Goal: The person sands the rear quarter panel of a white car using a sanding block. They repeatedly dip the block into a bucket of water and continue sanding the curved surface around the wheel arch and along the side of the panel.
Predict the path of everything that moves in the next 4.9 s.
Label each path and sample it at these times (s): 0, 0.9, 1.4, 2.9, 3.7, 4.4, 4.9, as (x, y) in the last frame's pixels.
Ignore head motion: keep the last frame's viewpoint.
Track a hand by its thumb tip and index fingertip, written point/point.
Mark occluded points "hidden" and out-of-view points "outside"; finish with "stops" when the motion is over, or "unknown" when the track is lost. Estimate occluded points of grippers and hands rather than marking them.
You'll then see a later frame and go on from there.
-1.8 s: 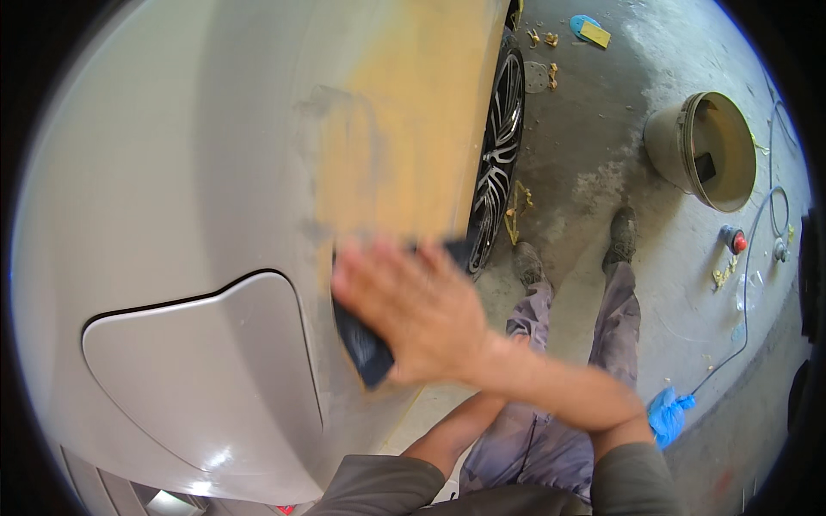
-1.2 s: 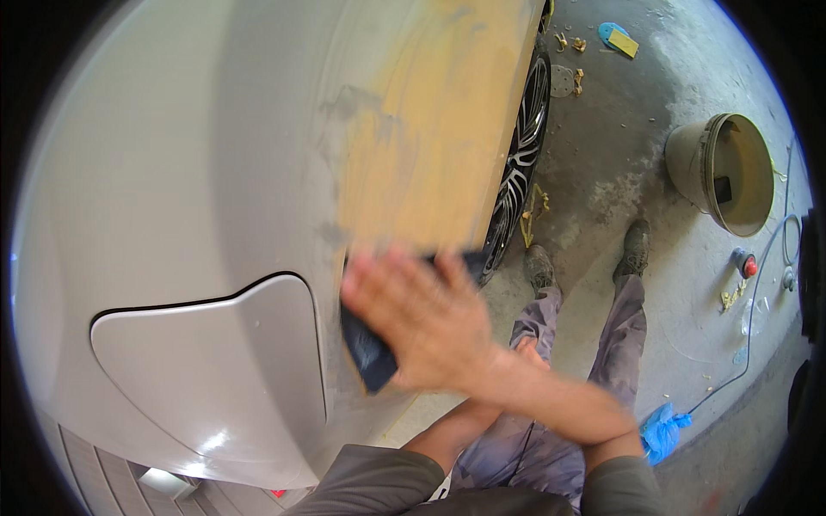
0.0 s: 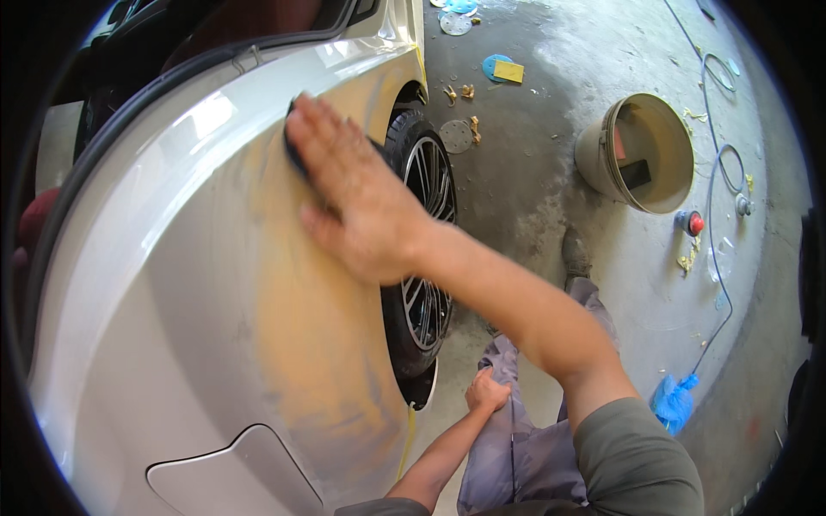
sanding block wrapped in black sandpaper: (329, 155) (626, 193) (589, 126) (334, 188) (333, 153) (371, 163) (338, 207)
left hand: (508, 384)/(488, 367) (552, 339)/(523, 321) (557, 324)/(541, 307) (571, 312)/(556, 300) (570, 312)/(552, 299) stops
right hand: (319, 225)/(308, 134) (623, 189)/(616, 183) (585, 110)/(569, 115) (344, 225)/(263, 236) (326, 221)/(266, 189) (375, 228)/(304, 216) (363, 280)/(268, 256)

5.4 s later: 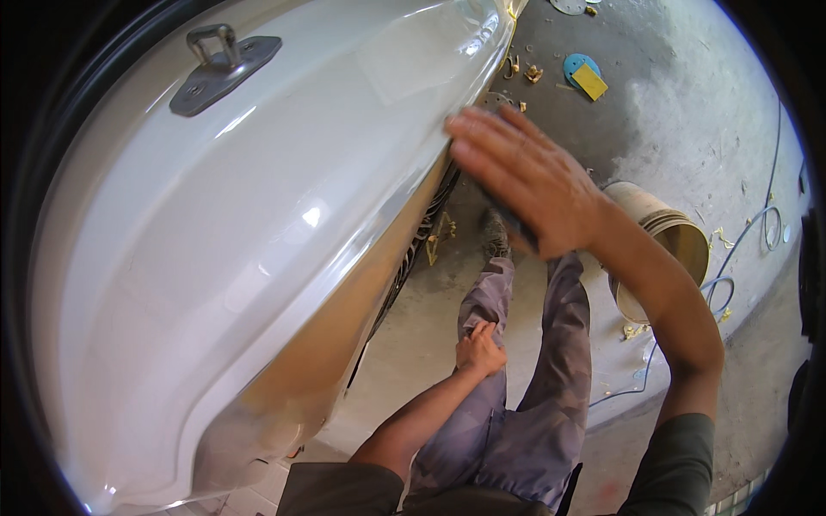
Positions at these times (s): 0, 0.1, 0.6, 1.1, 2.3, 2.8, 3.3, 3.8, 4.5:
sanding block wrapped in black sandpaper: (503, 187) (492, 216) (486, 197) (476, 220) (476, 251) (502, 208) (460, 242) (465, 240) (436, 260)
right hand: (492, 235)/(439, 151) (500, 259)/(444, 186) (480, 268)/(433, 211) (487, 286)/(435, 245) (503, 277)/(414, 234) (501, 274)/(413, 207) (456, 287)/(383, 250) (475, 277)/(397, 239) (443, 290)/(369, 260)

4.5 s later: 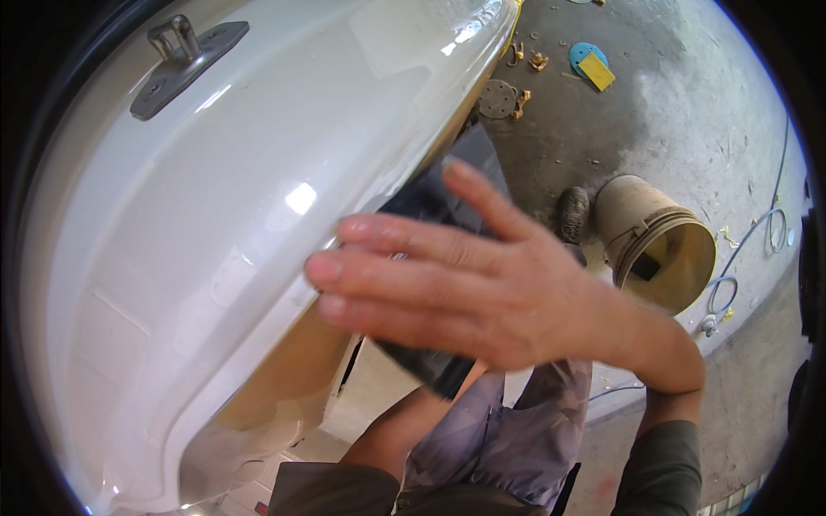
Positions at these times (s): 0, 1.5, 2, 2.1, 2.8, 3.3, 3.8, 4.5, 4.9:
sanding block wrapped in black sandpaper: (432, 264) (468, 150) (471, 181) (499, 137) (513, 144) (661, 248) (622, 263) (603, 189) (553, 102)
left hand: (501, 344)/(488, 323) (496, 342)/(484, 317) (493, 343)/(482, 319) (498, 340)/(487, 316) (501, 340)/(491, 314) (498, 340)/(489, 313) (491, 333)/(482, 305) (540, 305)/(522, 277) (544, 276)/(526, 251)
right hand: (440, 296)/(357, 267) (455, 178)/(422, 96) (467, 214)/(422, 121) (484, 176)/(447, 102) (501, 166)/(443, 78) (670, 244)/(675, 219) (624, 226)/(624, 220) (620, 157)/(595, 142) (522, 46)/(525, 61)

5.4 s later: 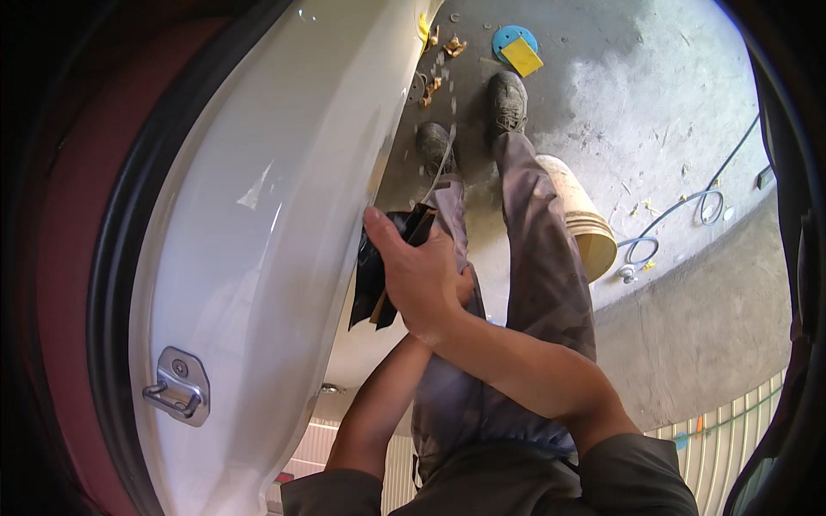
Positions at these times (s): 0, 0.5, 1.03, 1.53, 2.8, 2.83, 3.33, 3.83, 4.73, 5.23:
sanding block wrapped in black sandpaper: (385, 268) (370, 318) (377, 284) (386, 276) (406, 173) (406, 172) (399, 185) (472, 98) (445, 116) (440, 114)
right hand: (368, 209)/(371, 231) (339, 262)/(353, 277) (350, 260)/(359, 275) (354, 257)/(362, 279) (376, 183)/(380, 202) (376, 181)/(381, 199) (388, 112)/(391, 128) (436, 91)/(447, 86) (418, 148)/(396, 139) (414, 150)/(393, 138)

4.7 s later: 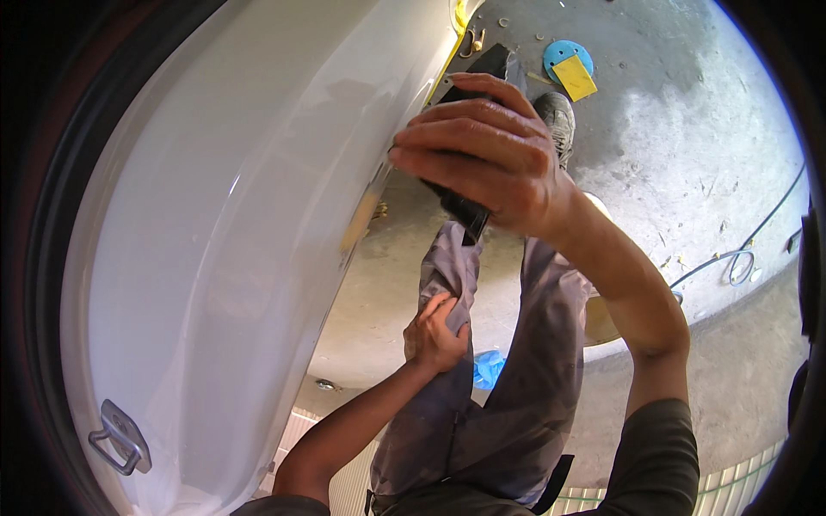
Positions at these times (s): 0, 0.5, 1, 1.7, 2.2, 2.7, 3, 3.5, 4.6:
sanding block wrapped in black sandpaper: (474, 142) (467, 138) (460, 153) (424, 236) (446, 210) (467, 142) (466, 145) (464, 138) (409, 236)
right hand: (430, 181)/(401, 166) (425, 183)/(396, 166) (416, 200)/(382, 177) (392, 271)/(361, 260) (393, 259)/(358, 243) (420, 196)/(388, 176) (420, 195)/(390, 174) (421, 187)/(390, 173) (380, 283)/(343, 276)

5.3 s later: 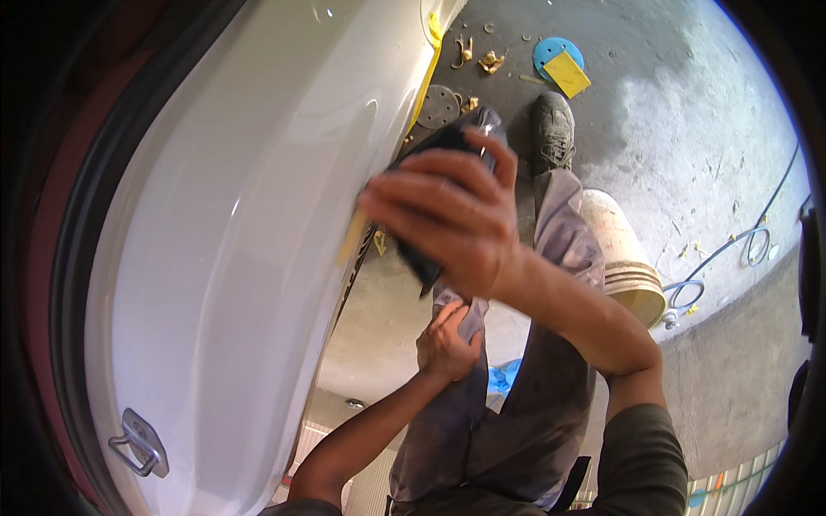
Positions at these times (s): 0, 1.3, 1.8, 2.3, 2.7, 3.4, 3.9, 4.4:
sanding block wrapped in black sandpaper: (436, 196) (369, 304) (360, 246) (392, 163) (390, 178) (380, 154) (491, 306) (572, 270)
left hand: (476, 334)/(465, 310) (475, 339)/(455, 302) (468, 345)/(455, 309) (464, 338)/(454, 312) (460, 338)/(448, 317) (463, 331)/(453, 306) (456, 334)/(442, 306) (438, 350)/(434, 329)
right hand: (411, 216)/(375, 193) (336, 323)/(291, 273) (339, 281)/(320, 208) (377, 198)/(391, 95) (372, 205)/(382, 105) (383, 170)/(388, 76) (484, 347)/(495, 282) (575, 236)/(582, 227)

